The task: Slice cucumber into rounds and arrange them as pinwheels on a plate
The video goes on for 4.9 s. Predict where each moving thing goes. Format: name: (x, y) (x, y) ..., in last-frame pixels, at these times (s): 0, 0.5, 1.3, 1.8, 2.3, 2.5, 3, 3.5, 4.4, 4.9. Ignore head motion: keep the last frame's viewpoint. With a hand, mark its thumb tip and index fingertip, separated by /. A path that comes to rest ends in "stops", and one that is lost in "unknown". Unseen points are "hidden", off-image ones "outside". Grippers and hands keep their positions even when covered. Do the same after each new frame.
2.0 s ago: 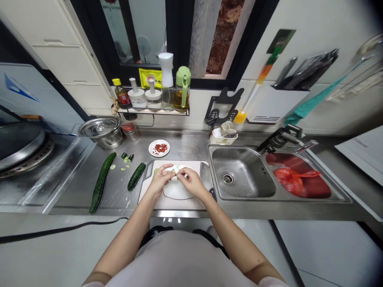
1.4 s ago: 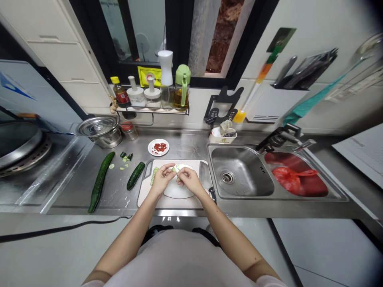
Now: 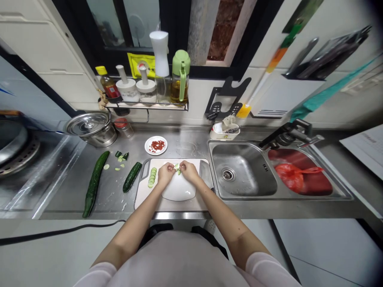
thin cucumber slice: hidden hidden hidden hidden hidden hidden hidden hidden (150, 184) (159, 183)
left hand: (174, 170)/(174, 168) (174, 170)/(175, 168) (176, 168)/(175, 168) (177, 167)/(176, 168) (177, 167)/(175, 168) (177, 167)/(175, 168) (174, 166)/(174, 166) (156, 175)/(156, 174) (150, 186)/(147, 185) (158, 181)/(156, 181)
right hand: (182, 167)/(179, 167) (181, 167)/(180, 167) (183, 167)/(182, 166) (183, 168)/(184, 168) (182, 170)/(183, 171) (184, 168)/(185, 169) (184, 169)/(185, 170) (191, 176)/(191, 178) (198, 185)/(197, 187) (192, 184)/(190, 184)

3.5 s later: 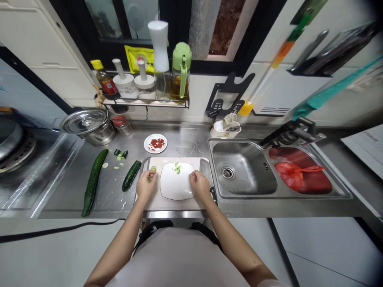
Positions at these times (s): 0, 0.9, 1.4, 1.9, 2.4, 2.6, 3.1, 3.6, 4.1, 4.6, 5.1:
thin cucumber slice: hidden (149, 183) (158, 183) (172, 179) (173, 177) (174, 176) (175, 176) (182, 177) (188, 180) stops
left hand: (156, 174)/(155, 173) (150, 185)/(146, 184) (158, 180)/(155, 180) (170, 177)/(166, 172) (174, 176)/(171, 167) (174, 176)/(169, 166) (176, 177)/(170, 166) (183, 177)/(181, 168) (186, 181)/(187, 174) (187, 181)/(188, 176) (188, 180)/(188, 177)
right hand: (191, 175)/(191, 176) (198, 184)/(197, 186) (192, 183)/(191, 183) (174, 177)/(175, 179) (177, 178)/(174, 178) (177, 178)/(175, 178) (177, 178)/(178, 181) (186, 178)/(185, 181) (192, 182)/(190, 184) stops

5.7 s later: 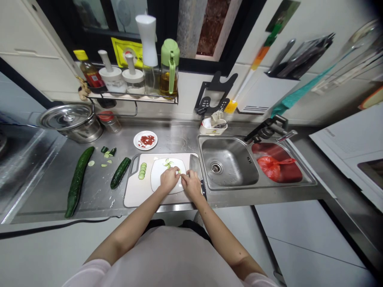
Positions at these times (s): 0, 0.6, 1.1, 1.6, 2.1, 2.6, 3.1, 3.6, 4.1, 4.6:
thin cucumber slice: hidden hidden hidden hidden hidden (142, 175) (142, 175) (160, 165) stops
left hand: (179, 173)/(179, 171) (179, 172)/(179, 170) (179, 172)/(179, 170) (177, 172)/(177, 170) (145, 179)/(145, 177) (141, 177)/(136, 176) (143, 175)/(141, 175) (159, 165)/(156, 162) (161, 166)/(160, 160) (162, 166)/(156, 157)
right hand: (183, 178)/(181, 176) (183, 176)/(181, 174) (183, 177)/(181, 175) (191, 173)/(189, 170) (194, 173)/(191, 171) (194, 175)/(192, 173) (191, 175)/(189, 173) (164, 164)/(162, 165) (166, 168)/(165, 169) (164, 170)/(166, 171)

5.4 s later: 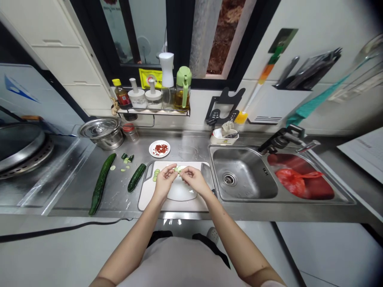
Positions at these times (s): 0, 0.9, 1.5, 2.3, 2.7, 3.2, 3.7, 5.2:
thin cucumber slice: (178, 171) (189, 179) stops
left hand: (179, 171)/(176, 165) (188, 183)/(186, 180) (189, 182)/(188, 180) (191, 181)/(189, 181) (191, 181)/(189, 181) (190, 180)/(189, 181) (190, 180)/(190, 180) (189, 179)/(190, 177)
right hand: (179, 173)/(182, 175) (193, 179)/(193, 180) (194, 179)/(193, 179) (194, 180)/(195, 179) (198, 179)/(196, 179) (195, 183)/(193, 181) (195, 186)/(192, 184) (193, 185)/(190, 181)

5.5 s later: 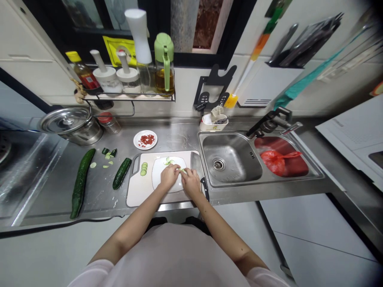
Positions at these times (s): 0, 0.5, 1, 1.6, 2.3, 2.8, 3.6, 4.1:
thin cucumber slice: hidden hidden hidden hidden hidden (143, 173) (143, 172) (151, 164)
left hand: (178, 170)/(180, 168) (180, 170)/(180, 169) (180, 170)/(180, 169) (180, 170)/(179, 169) (155, 172)/(153, 170) (138, 178)/(137, 176) (145, 173)/(142, 172) (149, 162)/(148, 160)
right hand: (183, 176)/(179, 171) (189, 174)/(185, 169) (188, 175)/(185, 170) (188, 175)/(185, 170) (198, 174)/(194, 170) (196, 175)/(193, 171) (196, 176)/(194, 173) (177, 163)/(174, 161)

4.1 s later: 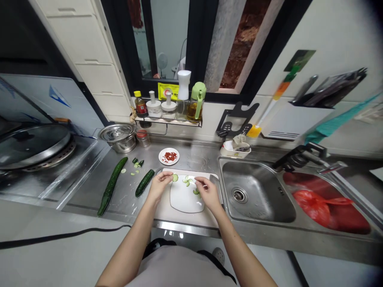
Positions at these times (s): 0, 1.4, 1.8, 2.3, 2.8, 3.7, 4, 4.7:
thin cucumber slice: (175, 178) (188, 179) (188, 183) (187, 198) (186, 202) stops
left hand: (174, 175)/(172, 174) (188, 175)/(184, 167) (187, 180)/(186, 175) (185, 197)/(186, 191) (182, 200)/(186, 195) (182, 201)/(185, 198) stops
right hand: (198, 181)/(195, 180) (190, 180)/(190, 183) (190, 185)/(189, 188) (190, 201)/(188, 204) (190, 202)/(189, 204) (187, 207)/(186, 208) stops

